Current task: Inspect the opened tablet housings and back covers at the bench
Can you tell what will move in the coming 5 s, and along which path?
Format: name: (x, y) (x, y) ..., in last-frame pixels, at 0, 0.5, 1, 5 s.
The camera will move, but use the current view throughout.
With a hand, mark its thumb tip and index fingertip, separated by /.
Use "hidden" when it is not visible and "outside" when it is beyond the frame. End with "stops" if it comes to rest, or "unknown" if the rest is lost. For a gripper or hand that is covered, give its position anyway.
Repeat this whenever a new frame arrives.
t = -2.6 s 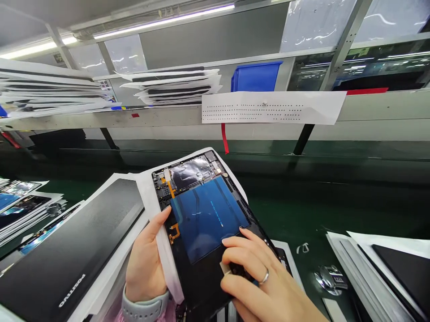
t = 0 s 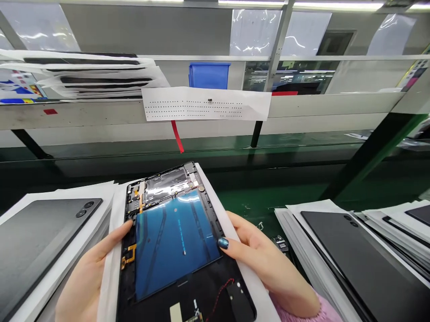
black tablet housing with blue battery: (178, 250) (176, 251) (176, 253) (214, 260)
white foam sheet: (112, 259) (114, 258) (109, 273) (125, 254)
right hand: (215, 237)/(203, 217) (215, 225)/(199, 215) (215, 223)/(199, 212) unknown

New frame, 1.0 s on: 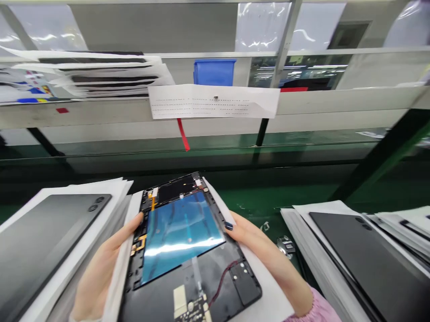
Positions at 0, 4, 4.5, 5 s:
black tablet housing with blue battery: (185, 249) (223, 257) (225, 256) (213, 256)
white foam sheet: (122, 264) (137, 247) (139, 244) (146, 241)
left hand: (151, 219)/(170, 215) (173, 289)/(174, 234) (174, 289)/(175, 232) unknown

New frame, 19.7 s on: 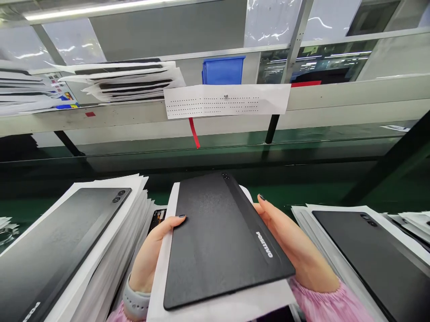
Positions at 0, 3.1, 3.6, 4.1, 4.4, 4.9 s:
black tablet housing with blue battery: (218, 241) (224, 260) (228, 261) (207, 247) (206, 233) (207, 217)
white foam sheet: (161, 273) (244, 216) (244, 216) (262, 236) (163, 263) (183, 261)
right hand: (253, 197)/(252, 222) (366, 294)/(314, 278) (337, 289)/(320, 279) (275, 197)/(274, 194) (252, 214)/(253, 224) (241, 214)/(233, 194)

